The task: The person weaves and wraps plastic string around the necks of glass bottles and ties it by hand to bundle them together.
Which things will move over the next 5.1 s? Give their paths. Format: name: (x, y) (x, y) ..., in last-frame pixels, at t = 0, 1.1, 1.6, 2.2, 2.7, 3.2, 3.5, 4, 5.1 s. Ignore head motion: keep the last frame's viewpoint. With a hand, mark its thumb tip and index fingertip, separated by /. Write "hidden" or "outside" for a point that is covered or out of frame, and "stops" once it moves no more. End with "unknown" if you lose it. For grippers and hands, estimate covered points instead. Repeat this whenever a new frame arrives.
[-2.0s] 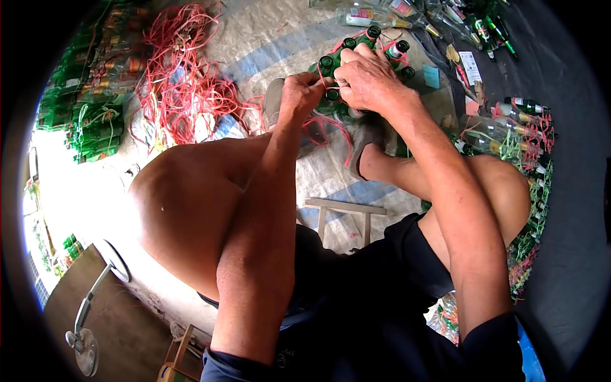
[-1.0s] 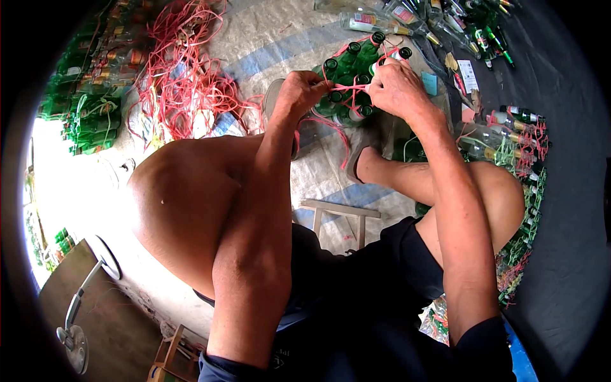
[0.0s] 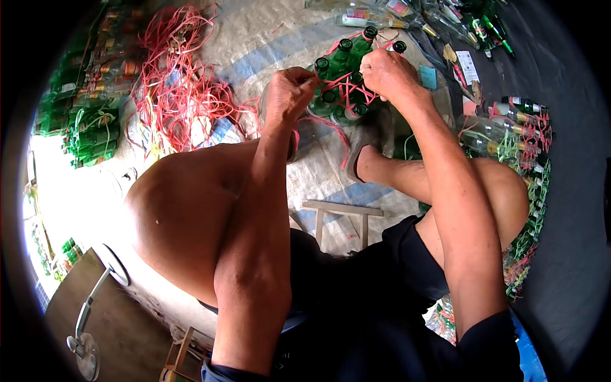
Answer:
bundle of green glass bottles: (355, 75) (367, 79) (357, 87) (353, 86) (357, 90) (358, 88) (360, 92) stops
pink plastic string: (339, 80) (349, 90) (358, 104) (359, 105) (362, 109) (361, 108) (357, 117) (345, 110) (347, 94)
left hand: (314, 80)/(314, 79) (313, 77)/(321, 63) (326, 116)/(328, 101) (339, 122)/(333, 111) (344, 126)/(340, 120) (346, 121)/(341, 117) (357, 132)/(350, 131) (353, 132)/(345, 127) (351, 102)/(342, 97)
right hand: (374, 68)/(373, 75) (367, 119)/(367, 111) (393, 116)/(381, 109) (391, 103)/(386, 89) (365, 125)/(373, 119) (372, 126)/(368, 119) (385, 126)/(379, 119) (378, 116)/(375, 89) (377, 123)/(380, 88)

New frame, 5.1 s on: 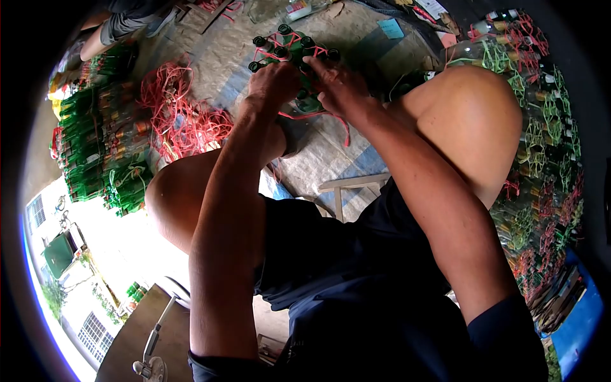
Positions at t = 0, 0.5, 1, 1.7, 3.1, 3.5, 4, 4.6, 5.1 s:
bundle of green glass bottles: (298, 69) (295, 70) (292, 72) (285, 73) stops
pink plastic string: (291, 76) (286, 87) (288, 97) (288, 96) (285, 93) (285, 89) (294, 86) (296, 79) (297, 78)
left hand: (295, 81)/(290, 81) (286, 92)/(284, 90) (288, 100)/(288, 101) (289, 99)/(292, 100) (290, 92)/(291, 94) stops
right hand: (326, 87)/(310, 58) (323, 86)/(307, 59) (323, 87)/(306, 58) (296, 71)/(289, 72) (305, 83)/(292, 91) (302, 82)/(289, 85) (305, 76)/(305, 72) (310, 59)/(316, 53) (305, 51)/(308, 47)

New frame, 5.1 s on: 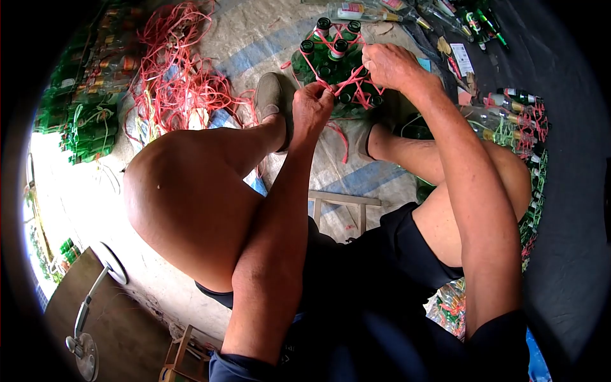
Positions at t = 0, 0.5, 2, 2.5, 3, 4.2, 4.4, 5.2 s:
bundle of green glass bottles: (338, 68) (338, 68) (348, 72) (348, 71) (347, 71) (353, 68) (353, 68) (348, 68)
pink plastic string: (345, 83) (344, 83) (323, 86) (322, 85) (322, 84) (328, 82) (326, 82) (314, 79)
left hand: (332, 89)/(331, 92) (328, 91)/(328, 93) (316, 92)/(309, 96) (315, 91)/(309, 95) (314, 85)/(307, 91) (324, 59)/(320, 56) (320, 59)/(315, 57) (314, 71)/(311, 75)
right hand: (369, 62)/(371, 59) (371, 59)/(366, 57) (339, 93)/(338, 93) (335, 91)/(331, 90) (339, 97)/(334, 95) (341, 107)/(337, 100) (341, 108)/(338, 101) (348, 102)/(349, 95)

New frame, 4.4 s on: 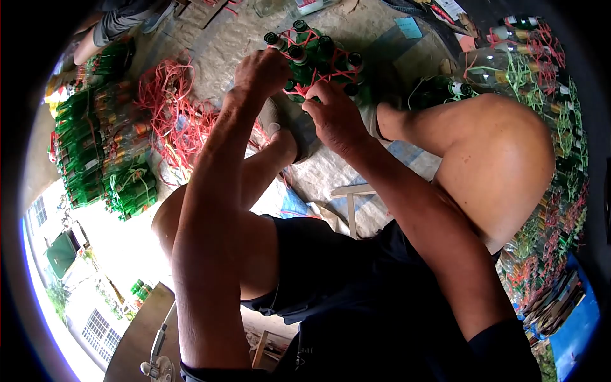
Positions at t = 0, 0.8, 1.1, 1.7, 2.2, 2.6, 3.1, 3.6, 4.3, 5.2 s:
bundle of green glass bottles: (315, 66) (309, 69) (310, 69) (314, 87) (317, 95) (317, 94) (313, 90) stops
pink plastic string: (300, 89) (284, 93) (282, 92) (308, 114) (316, 121) (312, 121) (300, 121) (301, 118) (305, 115) (299, 109)
left hand: (282, 71)/(279, 71) (279, 87)/(282, 89) (278, 91)/(282, 89) (304, 119)/(307, 115) (311, 125)/(310, 119) (310, 126)/(309, 122) (303, 120)/(307, 122) stops
right hand: (316, 111)/(309, 107) (318, 104)/(316, 98) (315, 110)/(321, 100) (349, 111)/(342, 105) (344, 105)/(343, 94) (313, 110)/(300, 114) (308, 116)/(305, 119) (309, 112)/(308, 112) (316, 99)/(313, 97) (292, 75)/(287, 74)

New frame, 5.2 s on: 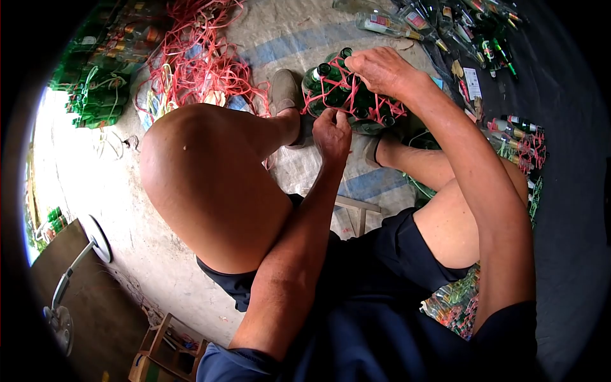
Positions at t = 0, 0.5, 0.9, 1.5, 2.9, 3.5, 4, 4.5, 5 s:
pink plastic string: (349, 99) (347, 99) (347, 101) (346, 111) (346, 119) (352, 126) (351, 135) (344, 144) (357, 125)
left hand: (342, 109)/(345, 113) (341, 109)/(343, 115) (338, 114)/(338, 126) (338, 112)/(339, 114) (343, 124)/(342, 120) (347, 134)/(348, 132) (348, 144)/(350, 150) (348, 159)/(345, 161) (353, 132)/(357, 123)
right hand: (365, 71)/(363, 67) (353, 67)/(351, 66) (360, 65)/(358, 63) (361, 121)/(371, 111) (359, 120)/(368, 122) (364, 125)/(373, 126) (351, 130)/(352, 136) (347, 129)/(343, 130) (359, 131)/(354, 133)

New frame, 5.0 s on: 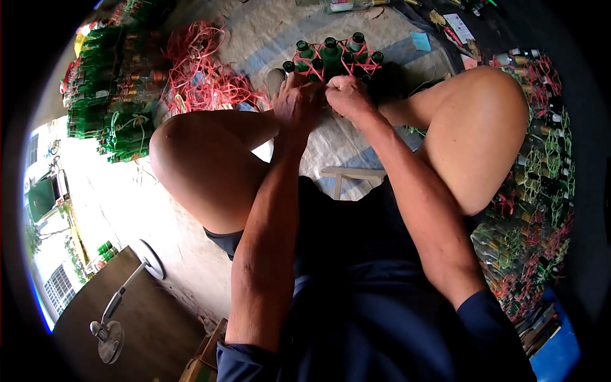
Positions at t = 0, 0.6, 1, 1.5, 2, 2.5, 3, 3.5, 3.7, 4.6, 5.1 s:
pink plastic string: (325, 86) (325, 81) (326, 77) (323, 72) (321, 73) (322, 75) (322, 75) (324, 76) (326, 80) (324, 73) (322, 73)
left hand: (321, 93)/(322, 84) (321, 84)/(320, 83) (319, 83)/(319, 82) (318, 81)/(314, 84) stops
right hand: (329, 91)/(328, 95) (327, 79)/(330, 84) (332, 75)/(338, 80) (331, 70)/(335, 69) (329, 68)/(328, 69) (328, 73)/(329, 72) (327, 74)/(330, 71) (333, 73)/(329, 73) (338, 70)/(335, 71) (333, 73)/(332, 72) (332, 71)/(330, 70)

